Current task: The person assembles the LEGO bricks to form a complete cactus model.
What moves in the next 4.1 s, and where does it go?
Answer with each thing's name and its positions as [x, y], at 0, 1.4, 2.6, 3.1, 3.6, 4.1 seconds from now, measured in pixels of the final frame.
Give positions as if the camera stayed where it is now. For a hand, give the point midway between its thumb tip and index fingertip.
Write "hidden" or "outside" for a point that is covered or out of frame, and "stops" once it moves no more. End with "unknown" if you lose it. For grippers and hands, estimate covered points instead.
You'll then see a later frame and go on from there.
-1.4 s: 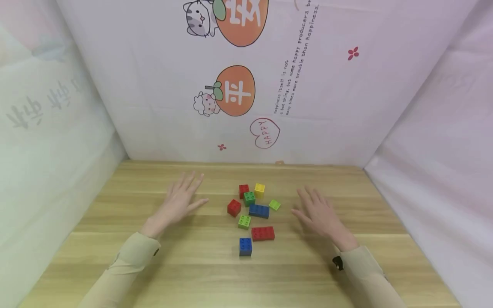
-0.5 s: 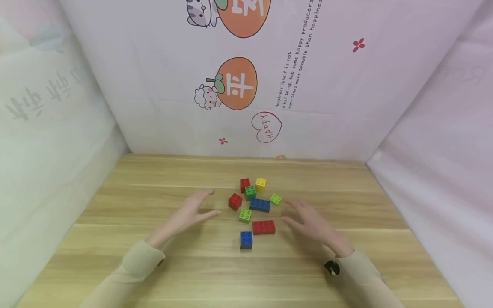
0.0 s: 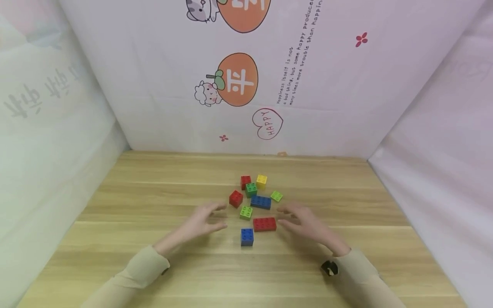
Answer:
left hand: [231, 215] [249, 234] stops
right hand: [282, 216] [271, 223] stops

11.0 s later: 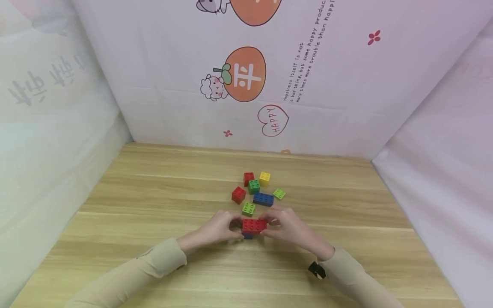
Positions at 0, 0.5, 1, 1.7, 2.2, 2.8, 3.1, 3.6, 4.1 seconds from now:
left hand: [250, 231] [246, 223] [247, 214] [251, 207] [253, 209] [252, 211] [251, 211] [247, 208] [248, 209]

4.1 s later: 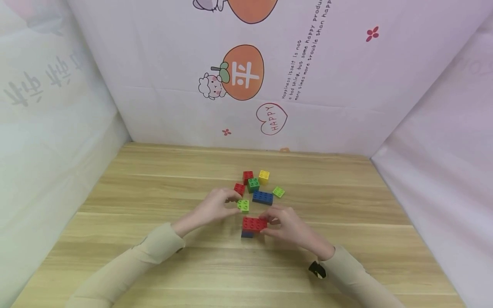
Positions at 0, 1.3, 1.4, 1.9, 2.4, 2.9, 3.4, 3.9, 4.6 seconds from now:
lime green square brick: [243, 205] [249, 220] stops
left hand: [247, 207] [253, 220] stops

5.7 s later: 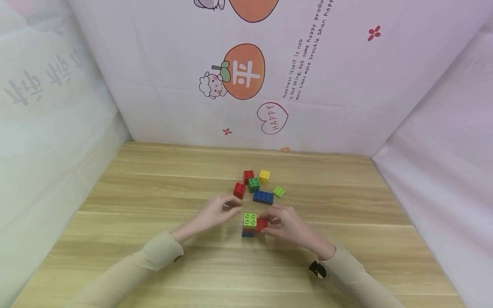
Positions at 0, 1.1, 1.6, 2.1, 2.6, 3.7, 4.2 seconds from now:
long blue brick: [263, 197] [263, 197] [263, 197] [264, 197] [263, 198] [256, 202] [248, 201]
left hand: [247, 208] [258, 201] [260, 197] [262, 197] [261, 198] [261, 202] [252, 201]

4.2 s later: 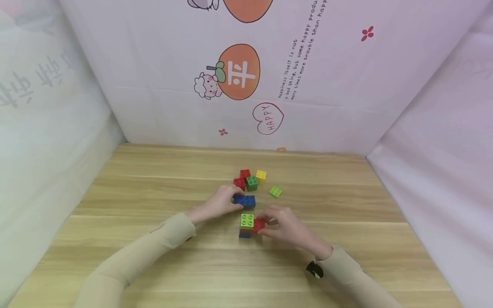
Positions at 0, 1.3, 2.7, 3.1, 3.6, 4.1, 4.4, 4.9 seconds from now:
long blue brick: [244, 202] [240, 207] [241, 216] stops
left hand: [249, 202] [243, 208] [246, 217] stops

